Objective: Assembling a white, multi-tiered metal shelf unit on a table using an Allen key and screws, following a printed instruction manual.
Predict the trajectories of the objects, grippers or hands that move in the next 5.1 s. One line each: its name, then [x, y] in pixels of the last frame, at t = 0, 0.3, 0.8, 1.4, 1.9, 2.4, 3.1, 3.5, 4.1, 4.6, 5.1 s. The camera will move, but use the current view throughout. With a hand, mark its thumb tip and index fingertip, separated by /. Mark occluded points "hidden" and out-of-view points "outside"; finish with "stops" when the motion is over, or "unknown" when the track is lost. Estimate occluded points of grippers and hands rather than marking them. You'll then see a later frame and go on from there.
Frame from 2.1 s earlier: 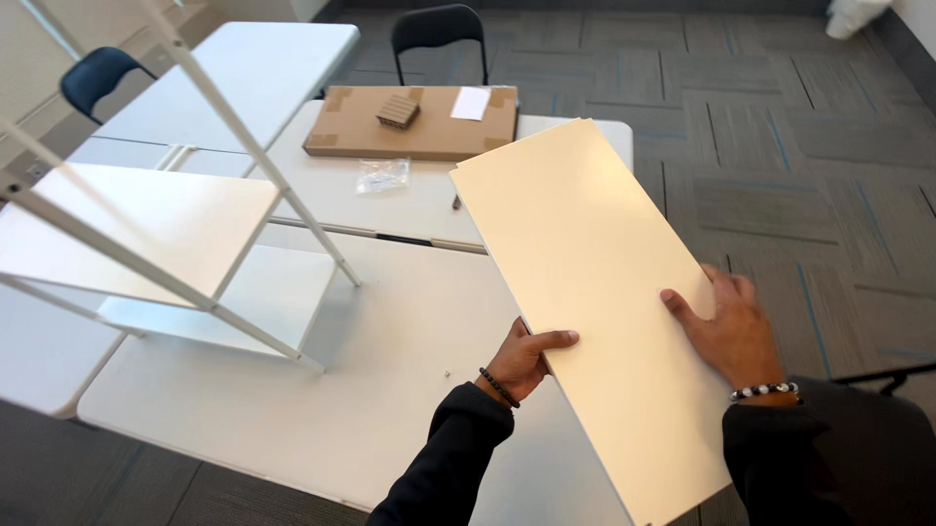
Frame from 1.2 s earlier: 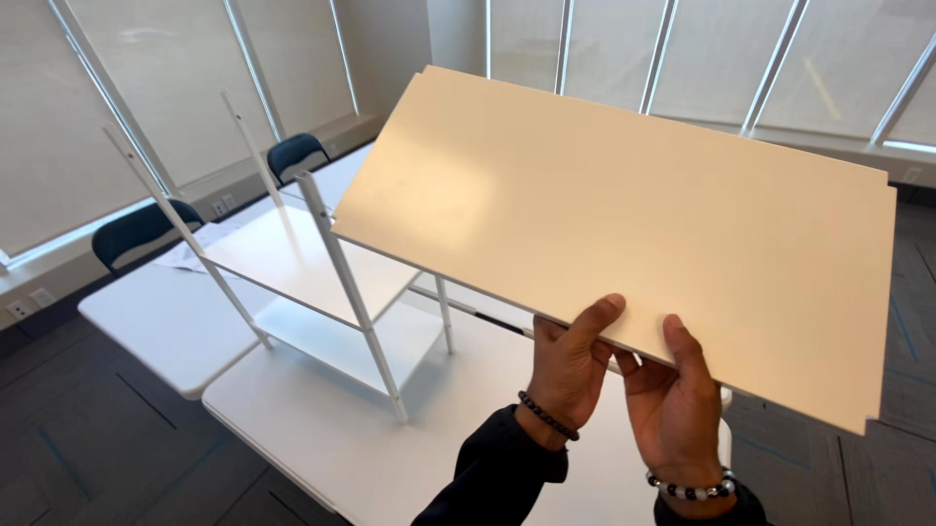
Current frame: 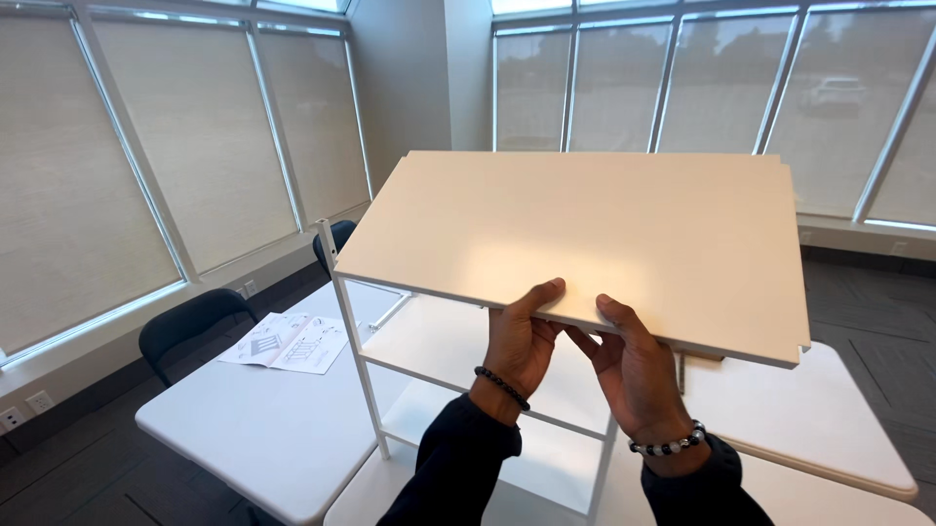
white metal shelf panel: [582, 241] [522, 221] [500, 221] [482, 223] [475, 226] [467, 227] [459, 235] [454, 244] [458, 271] [457, 273] [457, 279]
left hand: [561, 284]/[547, 289] [506, 257]/[507, 262] [497, 245]/[488, 247] [480, 243]/[474, 233] [469, 242]/[465, 235] [466, 246]/[462, 241] [462, 256]/[456, 248] [458, 265]/[453, 257] [462, 295]/[456, 285] [463, 302]/[458, 293] [463, 308]/[452, 301]
right hand: [601, 298]/[592, 305] [542, 269]/[539, 274] [531, 254]/[527, 254] [523, 257]/[522, 258] [514, 254]/[516, 253] [507, 255]/[507, 257] [501, 266]/[500, 264] [491, 274]/[495, 269] [493, 305]/[501, 298] [521, 309]/[533, 300] [537, 327]/[544, 319]

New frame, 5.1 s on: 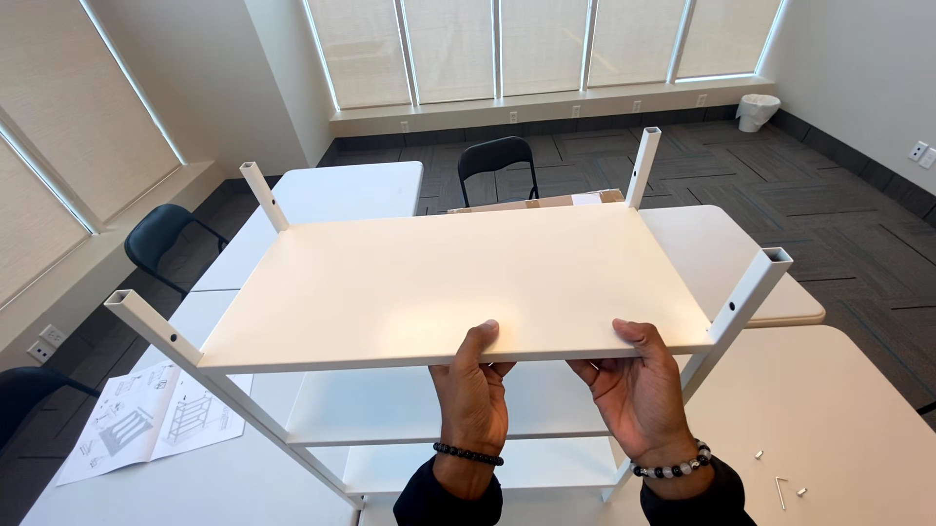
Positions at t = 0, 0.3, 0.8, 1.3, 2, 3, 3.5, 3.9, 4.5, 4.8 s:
white metal shelf panel: [459, 282] [498, 282] [586, 279] [618, 279] [598, 286] [695, 310] [685, 301] [653, 278] [626, 281] [566, 279]
left hand: [493, 326]/[462, 317] [532, 324]/[493, 304] [647, 323]/[607, 304] [808, 324]/[761, 304] [816, 327]/[737, 303] [852, 334]/[828, 338] [815, 327]/[800, 333] [820, 330]/[806, 343] [790, 333]/[766, 325] [727, 351]/[663, 321]
right hand: [619, 322]/[603, 301] [660, 324]/[648, 292] [786, 328]/[758, 305] [815, 328]/[806, 327] [887, 340]/[830, 312] [913, 404]/[883, 378] [879, 392]/[851, 368] [875, 390]/[851, 367] [885, 389]/[855, 361] [834, 416]/[819, 407]

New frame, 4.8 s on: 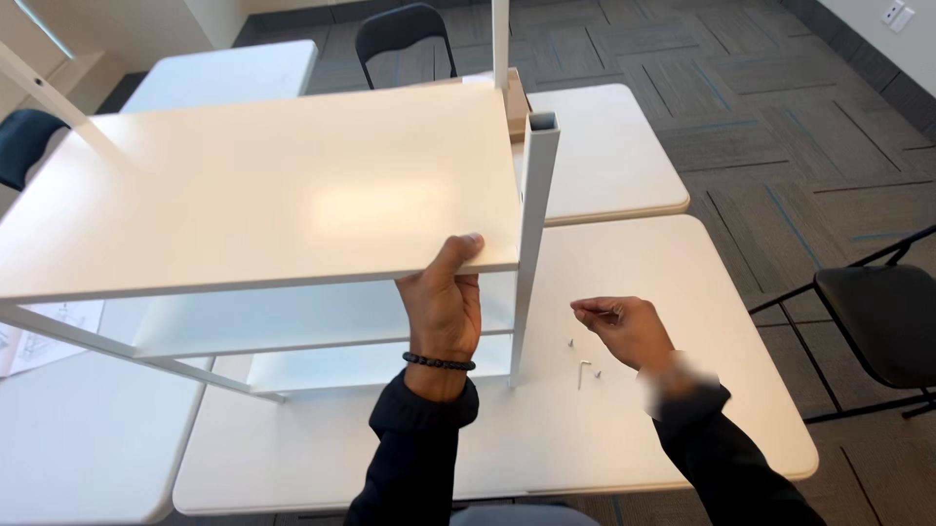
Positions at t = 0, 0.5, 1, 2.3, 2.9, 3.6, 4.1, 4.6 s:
white metal shelf panel: [285, 187] [275, 176] [275, 179] [256, 142] [247, 148] [279, 147] [252, 134] [251, 131]
small silver screw: [598, 376] [600, 377] [596, 334] [542, 199] [553, 199] [547, 201] hidden hidden
left hand: [475, 257]/[430, 226] [454, 244]/[410, 218] [464, 244]/[418, 220] [466, 194]/[412, 162] [476, 181]/[442, 197] [486, 195]/[441, 164] [487, 189]/[438, 155] [484, 187]/[439, 154]
right hand: [580, 316]/[576, 306] [597, 379]/[590, 371] [592, 338]/[597, 332] [539, 203]/[547, 179] [550, 199]/[561, 185] [584, 162]/[562, 241] [570, 183]/[553, 196] [559, 180]/[547, 218]

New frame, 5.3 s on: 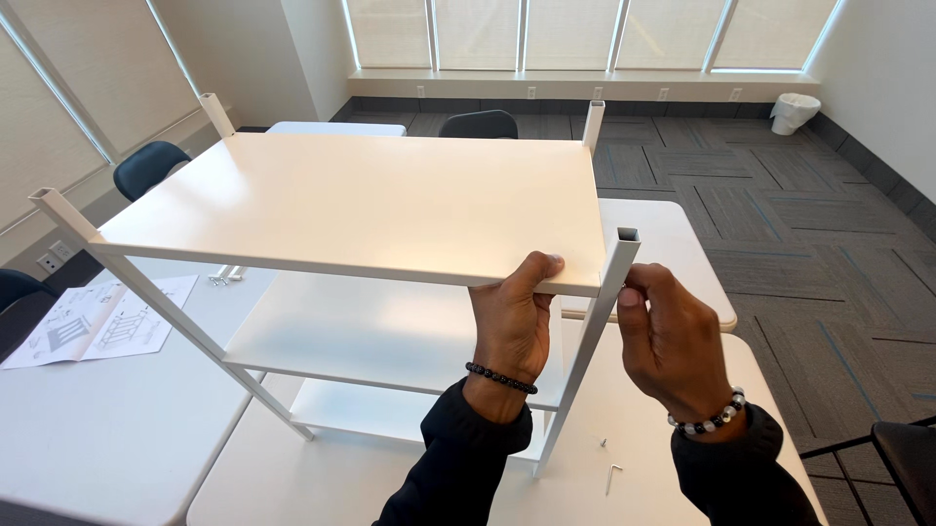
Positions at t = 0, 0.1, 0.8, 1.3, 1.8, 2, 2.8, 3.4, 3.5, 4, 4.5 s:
white metal shelf panel: [383, 205] [383, 201] [384, 206] [379, 208] [378, 207] [376, 207] [388, 207] [390, 206] [388, 206] [382, 221] [377, 223]
left hand: [556, 269]/[513, 236] [553, 272]/[512, 241] [556, 266]/[507, 231] [551, 273]/[508, 242] [550, 270]/[507, 238] [548, 273]/[505, 242] [565, 262]/[541, 264] [517, 280]/[476, 248] [518, 279]/[475, 249] [526, 278]/[489, 250] [537, 290]/[529, 258]
right hand: [636, 288]/[620, 289] [637, 272]/[616, 297] [635, 289]/[620, 286] [635, 281]/[622, 276] [633, 285]/[614, 301] [633, 272]/[611, 320] [680, 279]/[667, 319] [692, 317]/[677, 346] [689, 309]/[672, 338] [660, 315]/[639, 346] [647, 335]/[627, 367]

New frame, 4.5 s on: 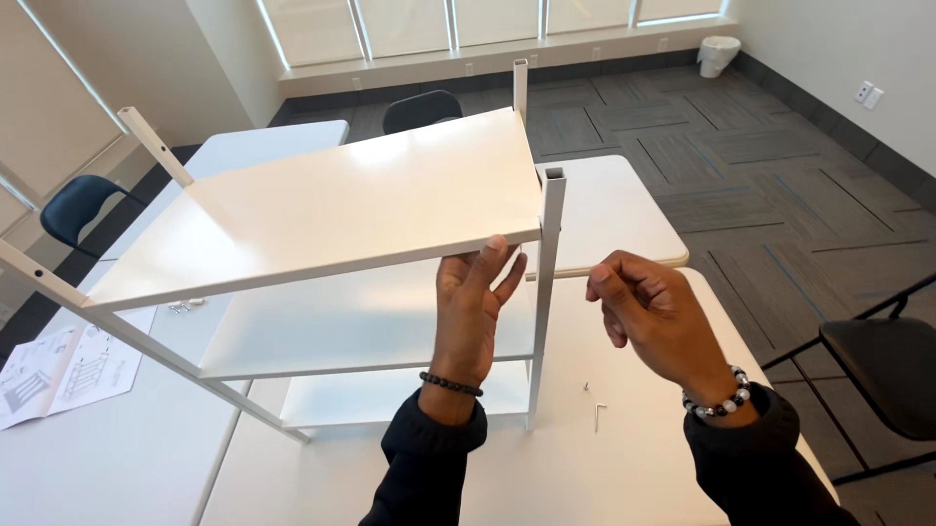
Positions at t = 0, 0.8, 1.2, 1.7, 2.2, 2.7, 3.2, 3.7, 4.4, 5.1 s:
white metal shelf panel: [333, 209] [434, 175] [434, 175] [434, 175] [434, 175] [434, 175] [434, 175] [350, 225] [347, 242] [340, 251]
small silver screw: [585, 386] [585, 386] [585, 386] [589, 395] [634, 291] [674, 168] [612, 138] [531, 113] [522, 113] [520, 116]
left hand: [498, 249]/[487, 222] [610, 440]/[615, 435] [618, 438]/[622, 433] [608, 408]/[608, 405] [699, 320]/[704, 318] [689, 223]/[671, 221] [498, 104]/[494, 106] [459, 97]/[448, 138] [459, 112]/[429, 162] [476, 121]/[466, 152]
right hand: [601, 269]/[589, 302] [660, 387]/[650, 409] [642, 412]/[638, 410] [585, 405]/[581, 404] [636, 308]/[612, 304] [673, 172]/[642, 167] [621, 135]/[593, 134] [536, 115]/[533, 114] [528, 117]/[526, 116] [519, 106]/[523, 109]

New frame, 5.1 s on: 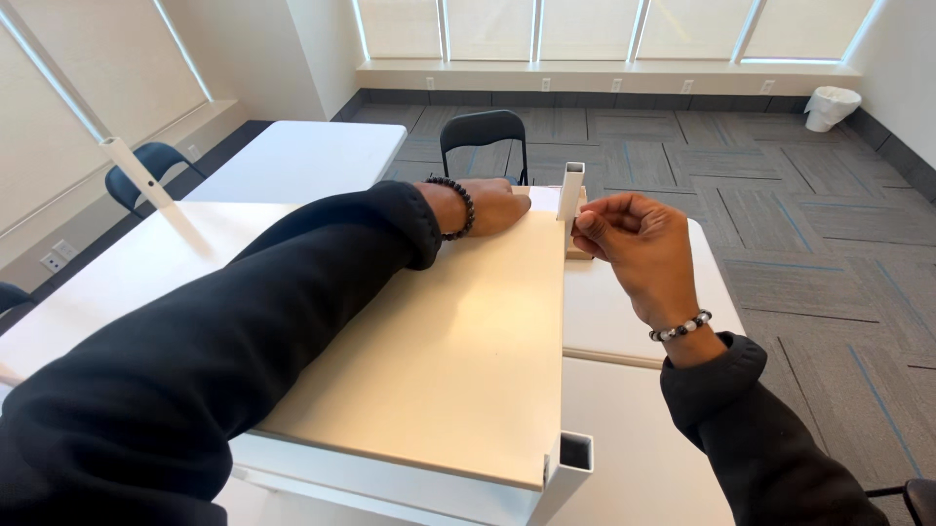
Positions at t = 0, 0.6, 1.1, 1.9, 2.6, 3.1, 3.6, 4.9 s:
white metal shelf panel: [336, 329] [329, 315] [326, 322] [325, 313] [328, 316] [328, 321] stops
right hand: [577, 209]/[582, 210] [577, 198]/[576, 221] [578, 197]/[572, 252] [580, 204]/[572, 230] [585, 204]/[574, 241] [584, 192]/[581, 252] [584, 191]/[573, 244] [589, 210]/[581, 237]

